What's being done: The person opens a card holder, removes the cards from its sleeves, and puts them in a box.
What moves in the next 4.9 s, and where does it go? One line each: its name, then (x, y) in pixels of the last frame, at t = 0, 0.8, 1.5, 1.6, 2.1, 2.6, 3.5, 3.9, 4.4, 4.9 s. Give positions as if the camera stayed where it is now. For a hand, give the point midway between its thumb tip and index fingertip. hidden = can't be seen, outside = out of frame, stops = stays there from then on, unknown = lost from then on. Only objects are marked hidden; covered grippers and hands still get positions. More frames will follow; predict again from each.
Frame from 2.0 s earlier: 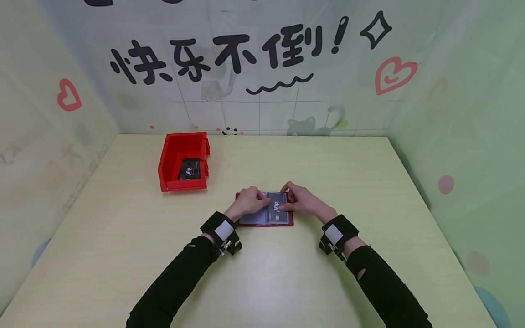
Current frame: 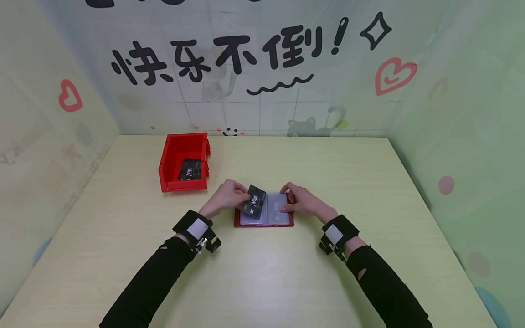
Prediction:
black VIP card: (254, 201) (229, 171) (199, 153) (194, 152) (189, 160) (191, 165) (190, 169) stops
left hand: (247, 194) (223, 164) (196, 153) (192, 153) (190, 161) (195, 173) (195, 166) (235, 170) (269, 199) (267, 195)

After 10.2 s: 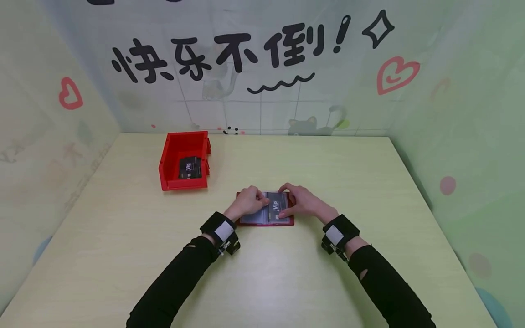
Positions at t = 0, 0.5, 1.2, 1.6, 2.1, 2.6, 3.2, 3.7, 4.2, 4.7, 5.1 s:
black VIP card: (277, 208) (272, 207) (259, 205) (251, 199) (224, 177) (202, 164) (188, 166) stops
left hand: (263, 203) (260, 202) (250, 196) (243, 190) (219, 170) (196, 160) (186, 166) (195, 175) (198, 163) (239, 175) (263, 200)

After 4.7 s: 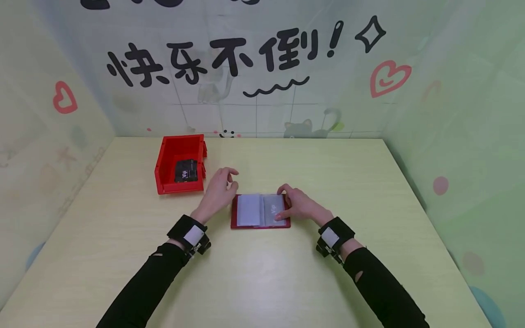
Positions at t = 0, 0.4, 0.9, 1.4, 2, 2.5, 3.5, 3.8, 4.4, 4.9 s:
left hand: (235, 178) (259, 202) (260, 201) (263, 193) (252, 191) (253, 197) (260, 199) stops

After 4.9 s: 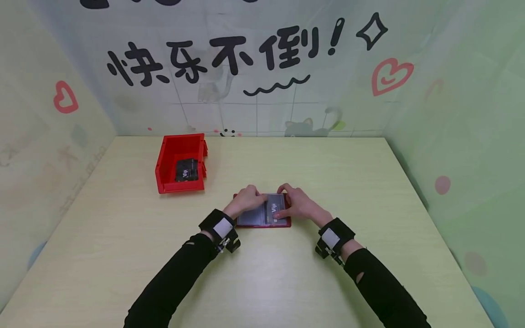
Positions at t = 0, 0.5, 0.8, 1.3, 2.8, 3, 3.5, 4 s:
black VIP card: (276, 209) (272, 209) (267, 207) (264, 207) (210, 172) (202, 168) (182, 159) (188, 168)
left hand: (260, 201) (260, 204) (256, 202) (255, 201) (204, 168) (195, 161) (178, 155) (188, 168)

